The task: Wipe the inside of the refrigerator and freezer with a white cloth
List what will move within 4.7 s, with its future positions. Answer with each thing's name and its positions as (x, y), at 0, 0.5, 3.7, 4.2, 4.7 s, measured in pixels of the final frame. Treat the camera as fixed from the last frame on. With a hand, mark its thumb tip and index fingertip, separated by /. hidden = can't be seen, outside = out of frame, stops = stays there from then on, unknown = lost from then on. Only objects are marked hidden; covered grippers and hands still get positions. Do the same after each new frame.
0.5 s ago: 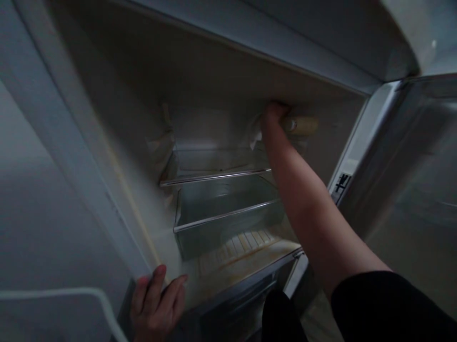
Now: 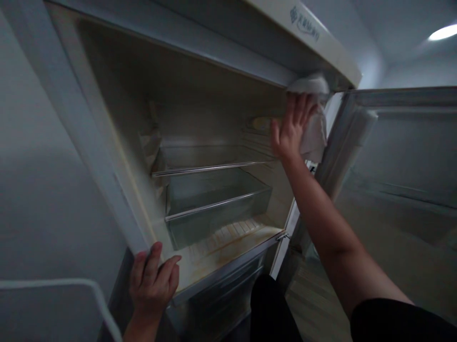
white cloth: (311, 114) (302, 139) hidden (261, 142) (276, 151)
right hand: (275, 121)/(287, 96) (283, 144)/(281, 124) unknown

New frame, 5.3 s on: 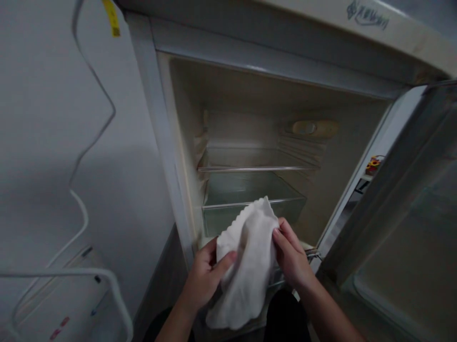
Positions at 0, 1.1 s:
white cloth: (246, 264) (269, 259)
left hand: (234, 249)/(232, 239) (252, 280)/(273, 265)

